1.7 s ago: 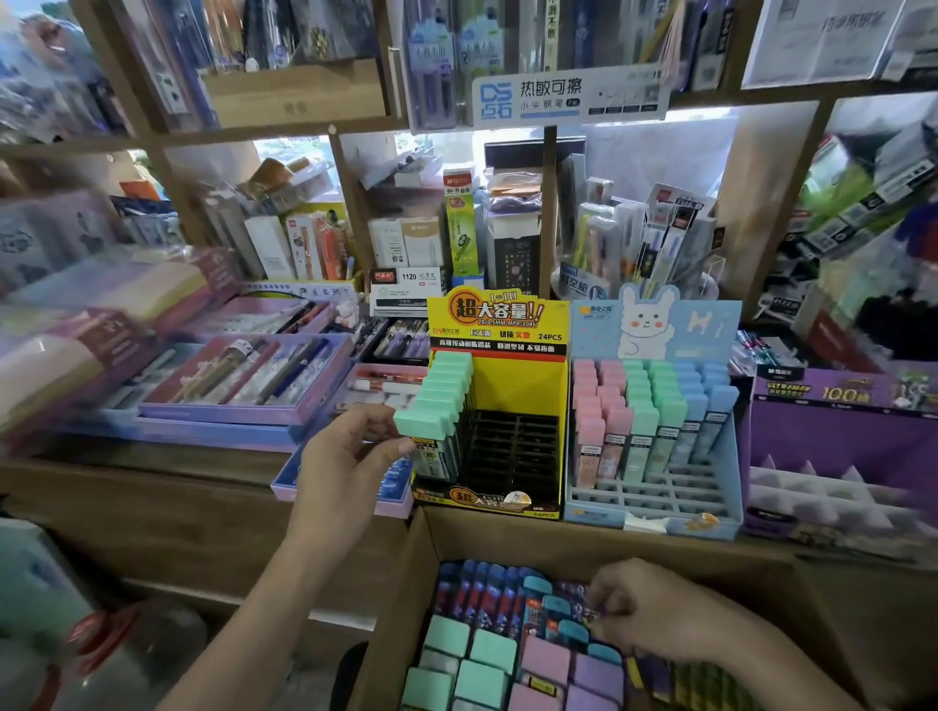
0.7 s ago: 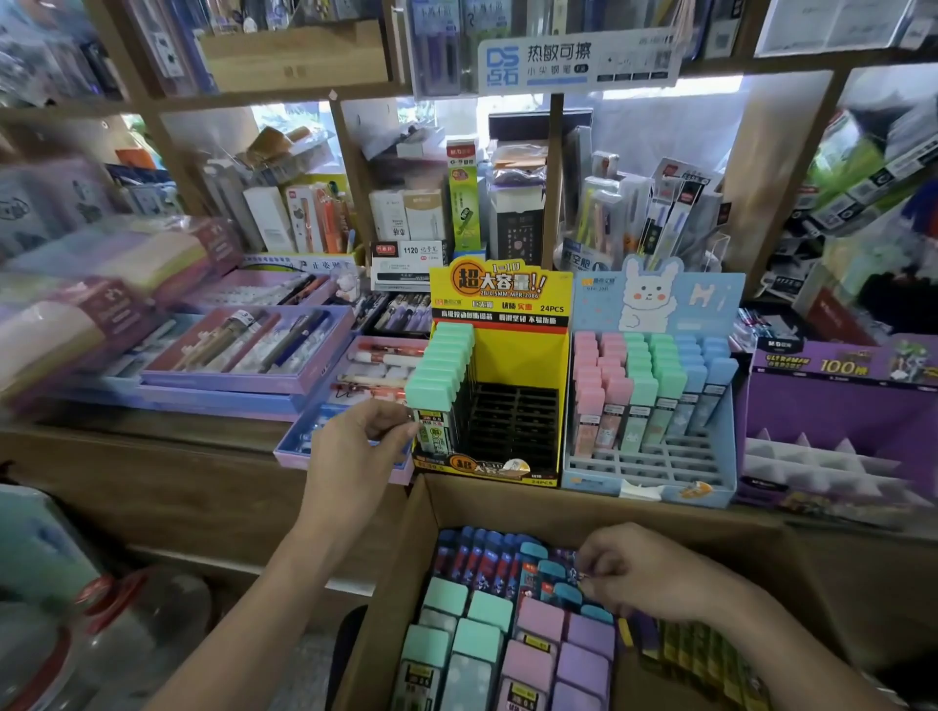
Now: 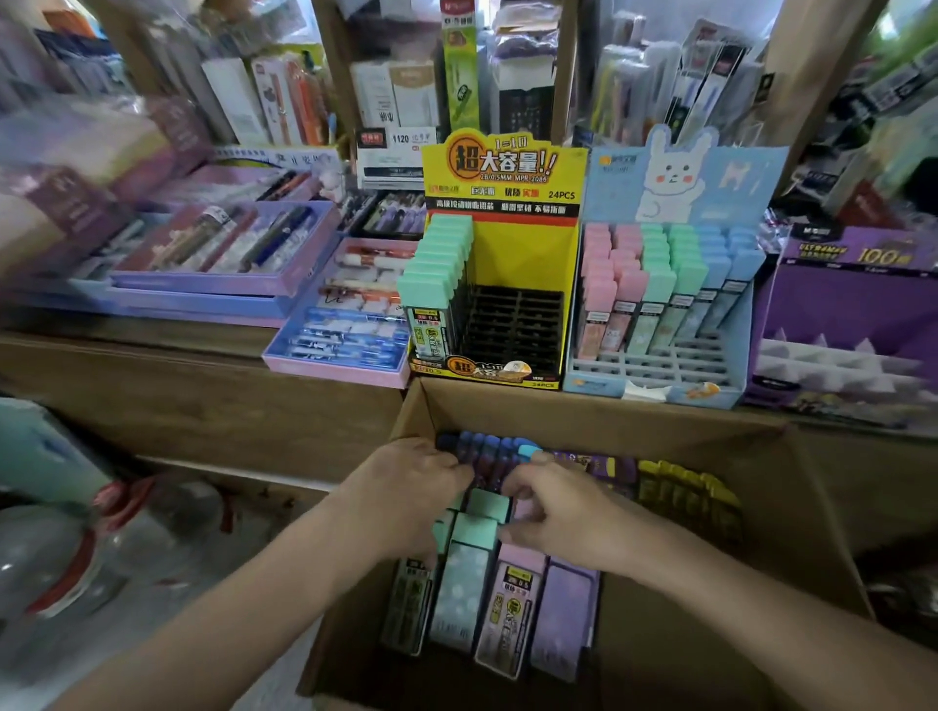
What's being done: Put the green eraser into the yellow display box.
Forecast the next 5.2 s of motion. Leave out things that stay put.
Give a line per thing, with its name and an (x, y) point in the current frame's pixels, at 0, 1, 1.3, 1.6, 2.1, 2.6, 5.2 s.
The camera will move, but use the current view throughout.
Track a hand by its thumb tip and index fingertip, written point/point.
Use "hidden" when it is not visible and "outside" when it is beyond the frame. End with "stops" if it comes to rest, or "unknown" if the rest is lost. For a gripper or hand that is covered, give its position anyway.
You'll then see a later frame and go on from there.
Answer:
green dotted eraser: (465, 582) (480, 594) (498, 584) (540, 490) (560, 447) (565, 437) (491, 254)
green eraser: (487, 506) (493, 525) (500, 501) (509, 475) (524, 427) (512, 430) (493, 426)
green eraser with printed label: (412, 598) (436, 585) (456, 551) (503, 518) (532, 490) (513, 483) (497, 476)
green dotted eraser: hidden hidden hidden (473, 554) (493, 554) (478, 536) hidden
left hand: (438, 552)/(465, 469) (447, 583)/(461, 528) (487, 545)/(481, 514) (516, 481)/(517, 471) (522, 454)/(528, 450) (502, 467)/(513, 461) (617, 489)/(611, 484)
right hand: (494, 527)/(501, 485) (482, 589)/(490, 521) (500, 558)/(498, 517) (530, 503)/(522, 483) (552, 450)/(543, 424) (566, 410)/(553, 381) (513, 218)/(503, 223)

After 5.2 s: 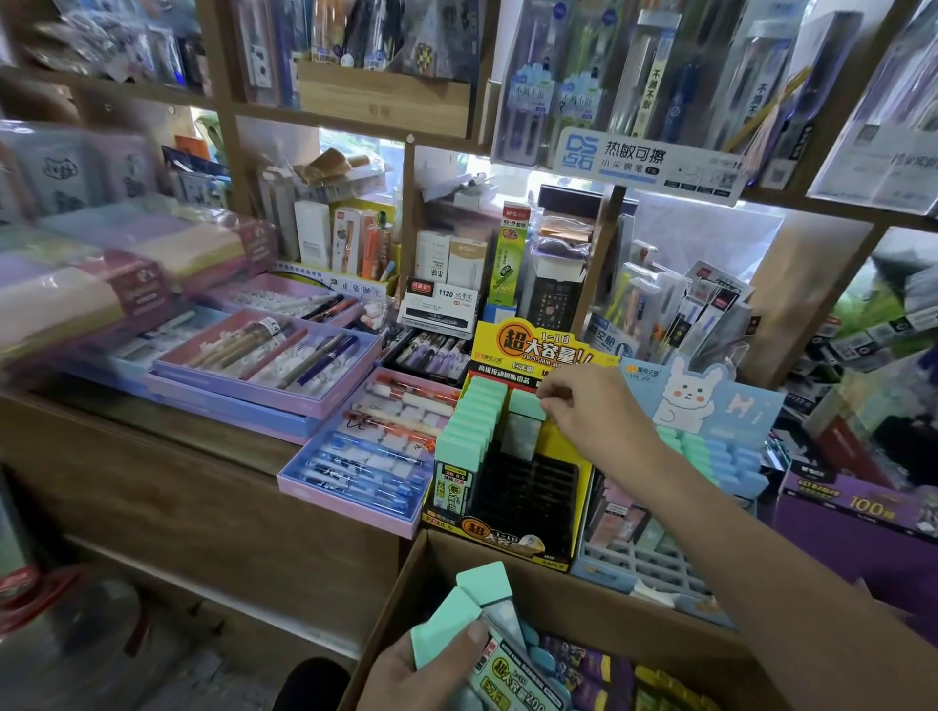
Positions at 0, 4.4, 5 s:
green dotted eraser: (522, 425) (525, 398) (525, 398)
green eraser with printed label: (491, 663) (528, 482) (521, 436)
left hand: (620, 707)/(612, 697) (482, 623)/(500, 631) (465, 625)/(489, 637)
right hand: (547, 397)/(536, 399) (561, 455)/(565, 439) (542, 417)/(541, 410)

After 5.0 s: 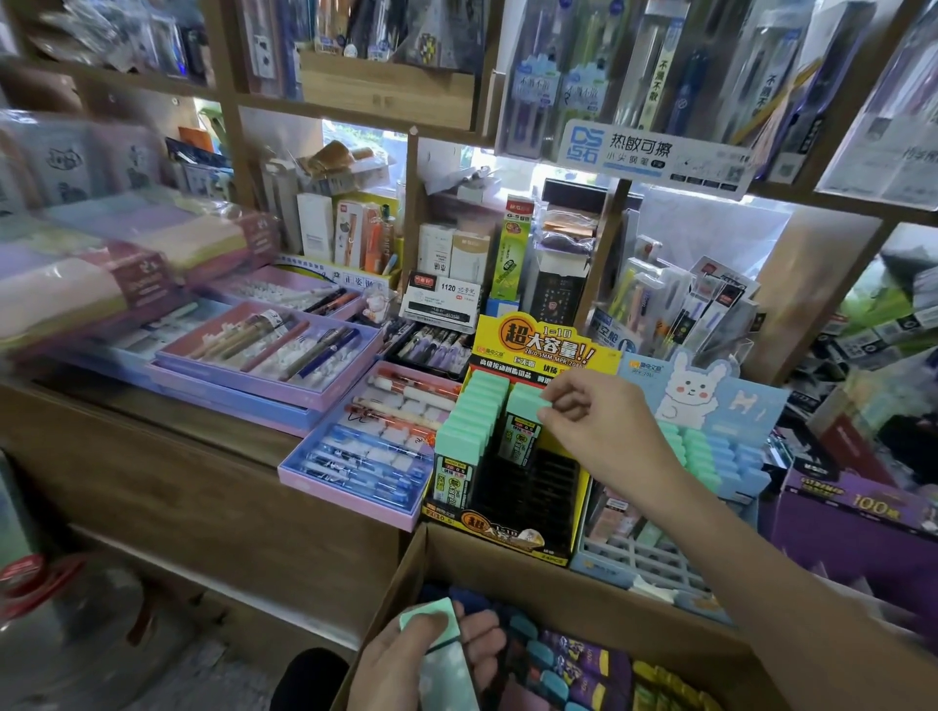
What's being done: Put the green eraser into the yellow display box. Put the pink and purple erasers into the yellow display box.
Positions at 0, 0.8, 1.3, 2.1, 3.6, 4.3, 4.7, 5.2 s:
green dotted eraser: (441, 660) (445, 659) (446, 655) (506, 491) (520, 443) stops
left hand: (464, 616)/(487, 629) (463, 622)/(488, 635) (463, 620)/(487, 624) (540, 463)/(550, 446) (539, 422)/(541, 408) (541, 426)/(539, 410) (536, 430)/(530, 416) (537, 469)/(548, 464)
right hand: (543, 411)/(543, 404) (545, 407)/(539, 405) (548, 409)/(535, 403) (608, 691)/(604, 689) (619, 678)/(616, 684) (618, 681)/(616, 684) (617, 679)/(614, 682) (611, 668)/(603, 669)

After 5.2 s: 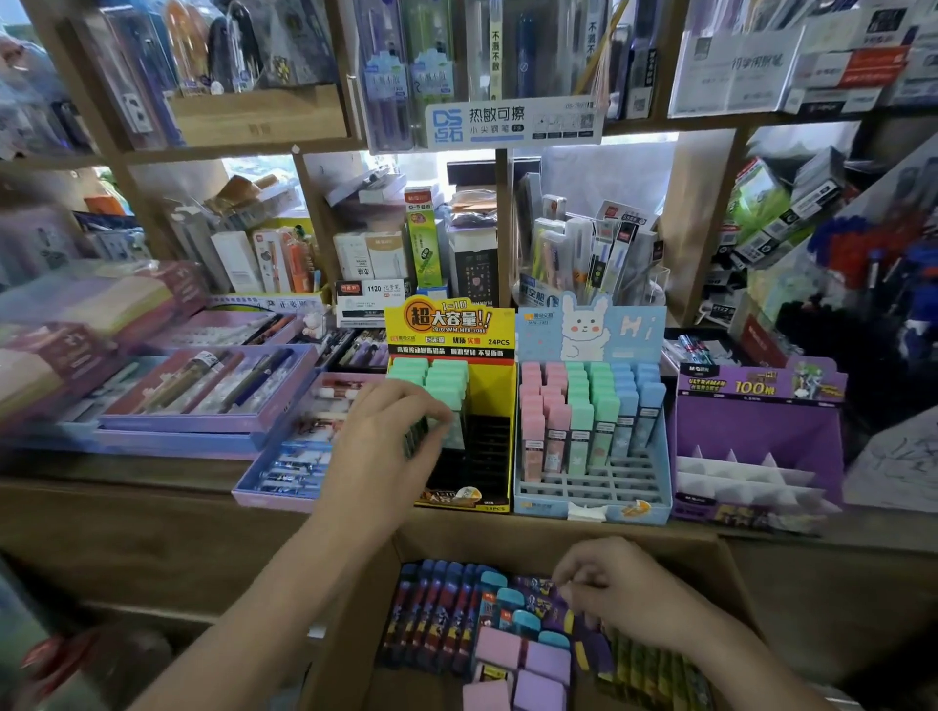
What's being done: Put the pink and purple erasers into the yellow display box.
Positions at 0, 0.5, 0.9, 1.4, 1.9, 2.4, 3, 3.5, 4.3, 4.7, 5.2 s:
pink eraser with printed label: (487, 698) (487, 698) (487, 698) outside outside (493, 649) (423, 592) (426, 596) (422, 581) stops
pink eraser with printed label: (495, 654) (495, 654) (495, 654) (518, 708) (515, 696) (472, 585) (394, 567) stops
purple dotted eraser: (539, 693) (539, 693) (539, 693) outside outside (464, 633) (429, 541) (423, 422) (435, 388) stops
purple dotted eraser: (547, 661) (547, 661) (547, 661) hidden hidden hidden (439, 540) (437, 538) (430, 535) (426, 533) (421, 532)
left hand: (440, 430)/(449, 423) (500, 684)/(485, 649) outside/(477, 684) outside outside (511, 631)/(512, 589) (430, 578)/(437, 557) (433, 579)/(438, 558) (437, 579)/(436, 559) stops
right hand: (562, 588)/(555, 591) (557, 672)/(553, 630) outside/(544, 648) outside outside (513, 601)/(509, 589) (522, 519)/(515, 520) (506, 401)/(497, 389) (490, 374)/(486, 365) (496, 366)/(487, 363) (495, 360)/(499, 373)

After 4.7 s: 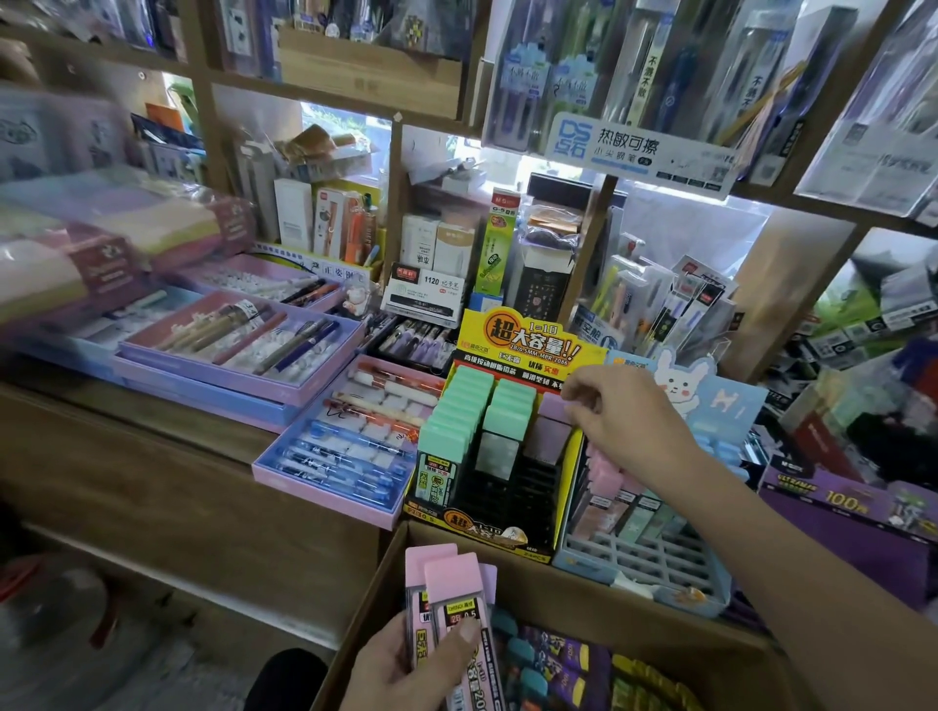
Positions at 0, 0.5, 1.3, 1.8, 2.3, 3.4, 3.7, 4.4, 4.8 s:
pink eraser with printed label: (465, 630) (463, 631) (479, 646) (449, 639) (454, 638) (453, 639) (460, 644) (488, 604) (523, 441)
pink eraser with printed label: (421, 601) (419, 602) (436, 600) (410, 585) (418, 587) (415, 594) (421, 606) (437, 642) (437, 641)
purple dotted eraser: (550, 431) (549, 432) (570, 433) stops
purple dotted eraser: (488, 582) (487, 582) (504, 591) (527, 558) (559, 420) (549, 436) (555, 430) stops
left hand: (479, 629)/(480, 603) (479, 633)/(478, 601) (496, 649)/(501, 611) (465, 630)/(470, 611) (471, 648)/(476, 609) (469, 641)/(474, 608) (479, 652)/(481, 604) (484, 644)/(488, 624) (460, 623)/(484, 628)
right hand: (571, 405)/(563, 401) (575, 400)/(573, 414) (502, 584)/(495, 571) (556, 509)/(551, 497) (587, 396)/(586, 393) (577, 413)/(564, 413) (535, 459)/(527, 459) (508, 538)/(506, 531) (551, 432)/(551, 417)

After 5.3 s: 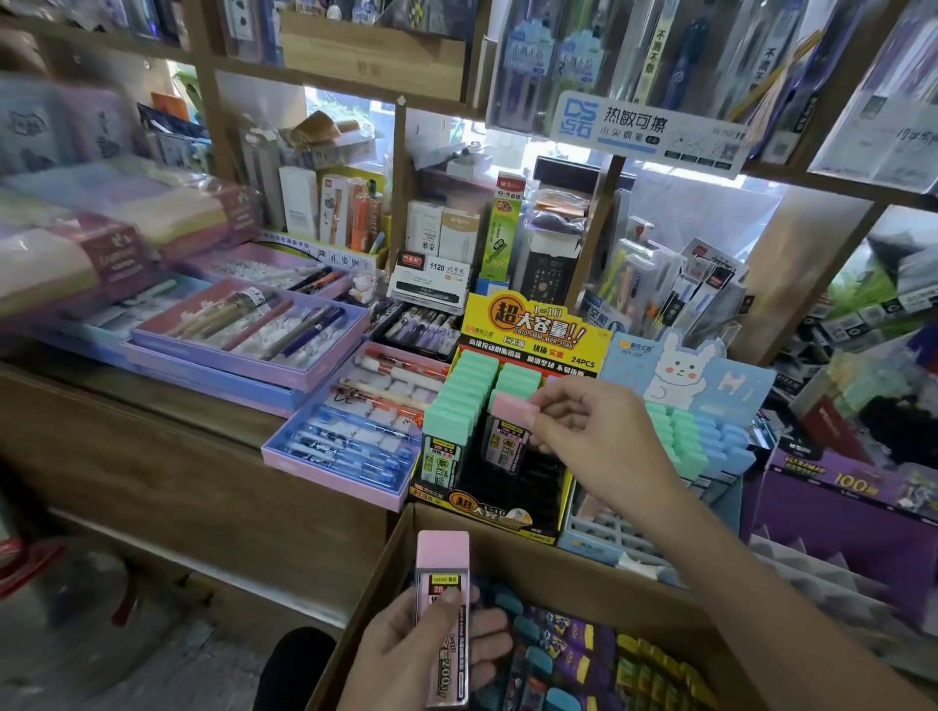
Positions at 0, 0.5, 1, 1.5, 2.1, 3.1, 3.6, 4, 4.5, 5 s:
pink eraser with printed label: (443, 616) (443, 616) (440, 617) (440, 613) (472, 499) (511, 437) (532, 452) (551, 472) (553, 465) (520, 443)
left hand: (464, 597)/(485, 598) (466, 598)/(486, 602) (464, 602)/(484, 604) (459, 599)/(473, 593) (492, 501)/(510, 460) (518, 434)/(518, 419) (514, 423)/(520, 414) (550, 436)/(551, 414) (578, 454)/(582, 441) (521, 412)/(522, 403)
right hand: (536, 421)/(529, 411) (526, 410)/(520, 404) (527, 417)/(516, 409) (552, 437)/(535, 424) (599, 655)/(601, 647) (610, 657)/(610, 654) stops

